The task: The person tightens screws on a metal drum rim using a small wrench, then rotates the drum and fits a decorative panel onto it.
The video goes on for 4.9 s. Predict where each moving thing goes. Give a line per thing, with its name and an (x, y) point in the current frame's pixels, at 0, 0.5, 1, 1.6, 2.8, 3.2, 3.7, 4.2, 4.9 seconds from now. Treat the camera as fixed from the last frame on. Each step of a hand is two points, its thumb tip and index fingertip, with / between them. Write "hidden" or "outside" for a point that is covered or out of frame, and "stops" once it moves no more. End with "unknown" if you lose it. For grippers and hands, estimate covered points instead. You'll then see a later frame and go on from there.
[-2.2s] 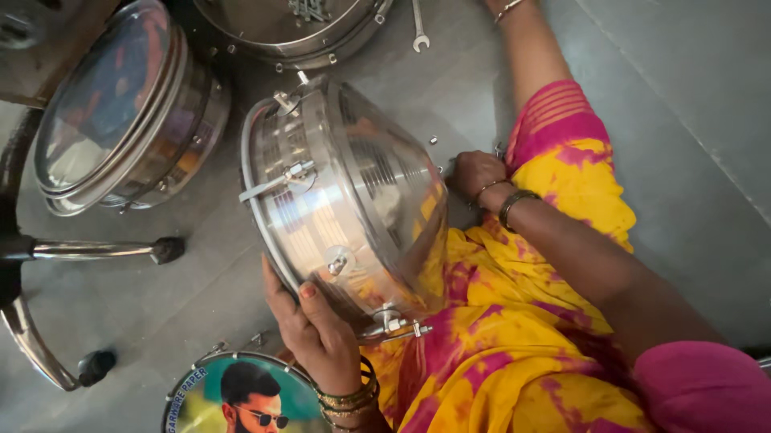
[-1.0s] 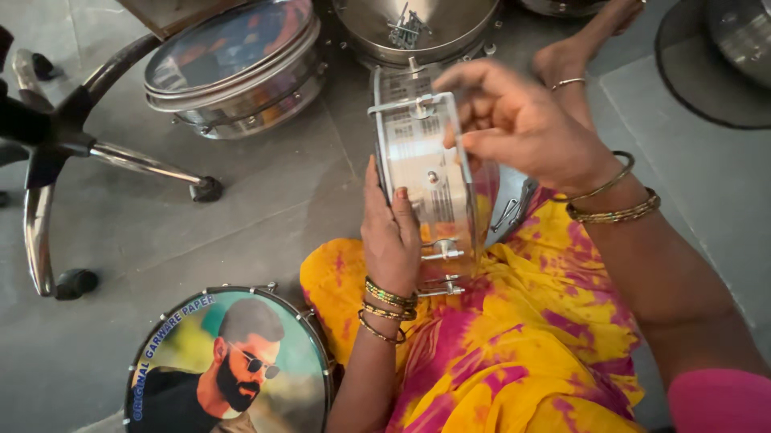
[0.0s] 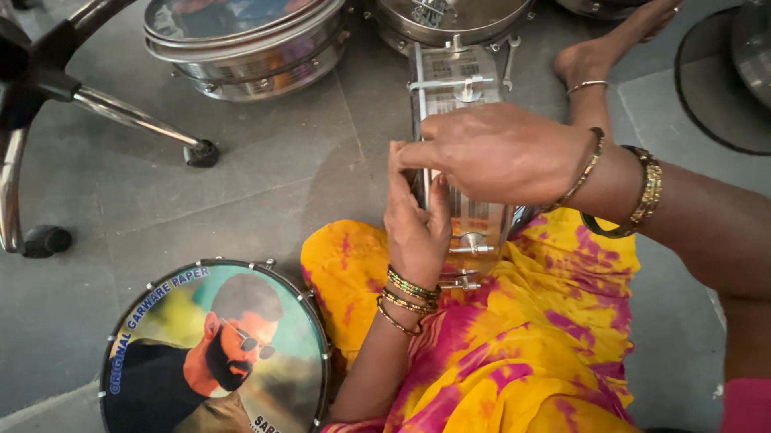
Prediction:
steel conical drum: (460, 180) (458, 167) (453, 154) (448, 158) (467, 151) (468, 153) (466, 148) stops
metal hook tension rod: (466, 152) (445, 164) (417, 173) (404, 176) (458, 169) stops
left hand: (439, 178)/(393, 142) (432, 175)/(396, 136) (408, 182)/(373, 150) (397, 181)/(367, 152) (439, 184)/(411, 165) (442, 187)/(417, 168) stops
right hand: (453, 171)/(405, 162) (466, 143)/(446, 108) (533, 168)/(532, 160) (500, 177)/(496, 169) (503, 177)/(504, 155) (506, 177)/(505, 156) (504, 179)/(504, 160) (503, 179)/(502, 159) (508, 173)/(511, 158)

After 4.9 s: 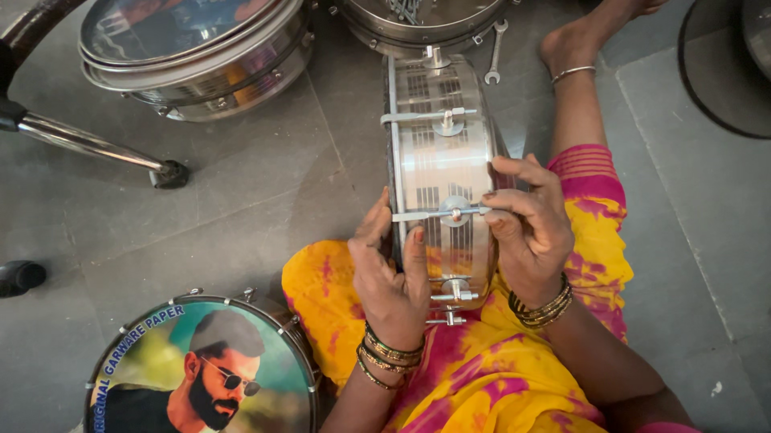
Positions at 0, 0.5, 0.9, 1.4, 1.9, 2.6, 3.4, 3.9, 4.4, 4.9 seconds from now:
left hand: (416, 229)/(388, 212) (415, 230)/(388, 212) (413, 230)/(386, 212) (415, 232)/(386, 212) (410, 232)/(380, 212) (411, 231)/(379, 210) (417, 233)/(410, 213) (418, 235)/(419, 209) stops
right hand: (487, 213)/(490, 195) (482, 217)/(487, 195) (483, 215)/(484, 197) (481, 224)/(488, 199) (477, 222)/(486, 195) (477, 216)/(483, 201) (502, 213)/(488, 192) (501, 241)/(491, 194) (505, 251)/(488, 195) (506, 241)/(486, 195)

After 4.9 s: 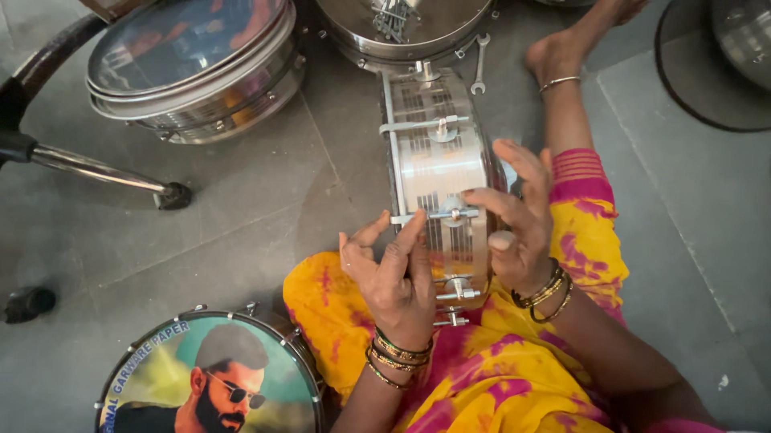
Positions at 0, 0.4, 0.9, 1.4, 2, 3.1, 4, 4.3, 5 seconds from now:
steel conical drum: (441, 189) (443, 188) (447, 187) (445, 186) (444, 188) (440, 190) (430, 220) (439, 223) (460, 198)
metal hook tension rod: (434, 216) (435, 215) (437, 217) (438, 217) (435, 214) (436, 195) (411, 271) (420, 287) (464, 326)
small metal sleeve nut: (471, 213) (472, 211) (474, 213) (474, 213) (468, 210) (466, 190) (438, 264) (447, 280) (490, 325)
left hand: (419, 241)/(419, 213) (420, 242)/(420, 214) (423, 242)/(423, 214) (424, 244)/(424, 216) (419, 240)/(421, 210) (420, 219)/(401, 190) (371, 177)/(354, 144) (381, 192)/(369, 151) (425, 251)/(385, 197)
right hand: (500, 241)/(480, 198) (510, 247)/(485, 207) (500, 250)/(482, 206) (478, 227)/(484, 207) (474, 204)/(471, 198) (464, 194)/(467, 184) (507, 184)/(498, 181) (462, 219)/(444, 229) (460, 151)/(443, 151)

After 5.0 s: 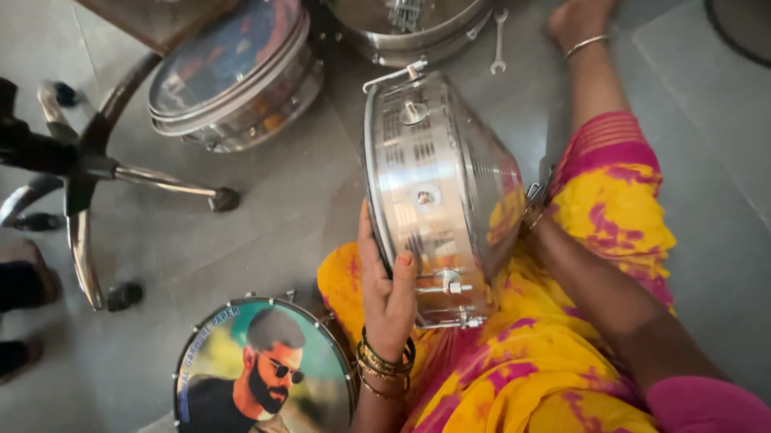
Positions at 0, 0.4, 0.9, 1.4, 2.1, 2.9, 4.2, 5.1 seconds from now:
steel conical drum: (440, 198) (432, 199) (423, 197) (430, 194) (432, 188) (449, 186) (450, 221) (435, 226)
metal hook tension rod: (449, 324) (446, 324) (452, 318) (454, 320) (442, 311) (433, 308) (418, 337) (411, 335)
metal hook tension rod: hidden hidden hidden hidden hidden hidden (423, 175) (417, 197)
small metal sleeve nut: (475, 322) (468, 320) (478, 311) (480, 314) (463, 310) hidden (438, 339) (429, 336)
left hand: (406, 252)/(369, 203) (395, 246)/(360, 203) (399, 232)/(358, 188) (409, 230)/(367, 184) (385, 196)/(353, 154) (392, 209)/(366, 166) (409, 220)/(388, 175) (400, 216)/(358, 168)
right hand: (468, 144)/(451, 146) (522, 139)/(509, 132) (464, 277)/(470, 260) (473, 269)/(479, 258) (569, 150)/(558, 135) (492, 187)/(499, 175) (414, 144)/(392, 128) (384, 193)/(370, 186)

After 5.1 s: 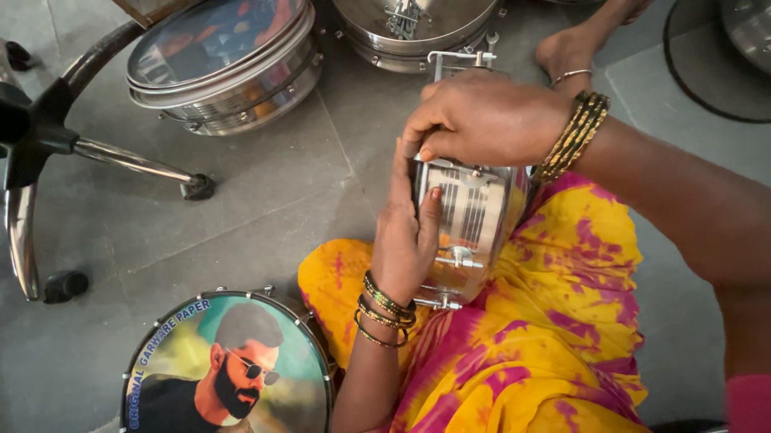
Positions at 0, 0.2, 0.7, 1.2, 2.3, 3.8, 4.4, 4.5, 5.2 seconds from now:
steel conical drum: (467, 198) (469, 198) (435, 171) (424, 173) (442, 158) (437, 171) stops
metal hook tension rod: (436, 304) (437, 305) (423, 293) (435, 293) (457, 277) (441, 294) (446, 289) stops
metal hook tension rod: (455, 167) (454, 167) (396, 153) (369, 164) (390, 142) (440, 177) (445, 177) stops
small metal sleeve nut: (454, 306) (456, 306) hidden hidden hidden (457, 292) (458, 288) stops
left hand: (435, 186)/(396, 135) (434, 191)/(389, 139) (382, 181)/(349, 137) (361, 185)/(340, 147) (380, 168)/(353, 128) (416, 202)/(383, 155) (424, 202)/(387, 155) (425, 202)/(389, 156) (428, 205)/(399, 163)
right hand: (424, 160)/(408, 153) (422, 153)/(415, 146) (547, 83)/(537, 76) (522, 222)/(520, 220) (468, 185)/(473, 174) (492, 183)/(492, 168) (495, 177)/(497, 163) stops

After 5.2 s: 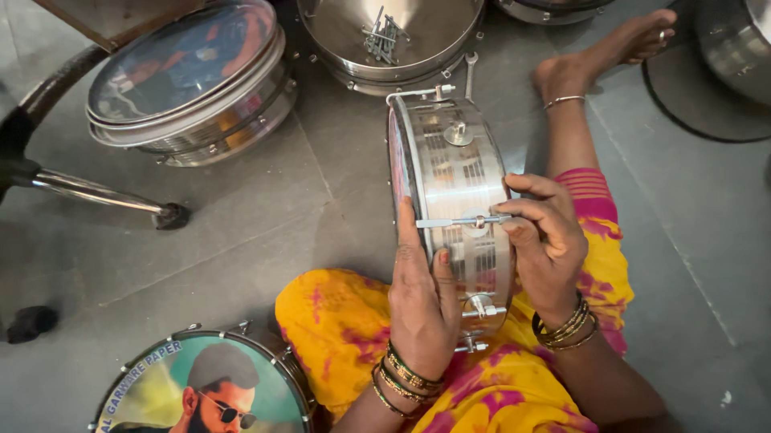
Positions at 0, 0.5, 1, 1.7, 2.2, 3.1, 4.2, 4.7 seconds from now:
right hand: (506, 218)/(507, 205) (495, 227)/(502, 207) (497, 212)/(501, 202) (492, 221)/(497, 201) (495, 211)/(496, 197) (504, 216)/(501, 196) (502, 220)/(506, 203) (550, 236)/(510, 194)

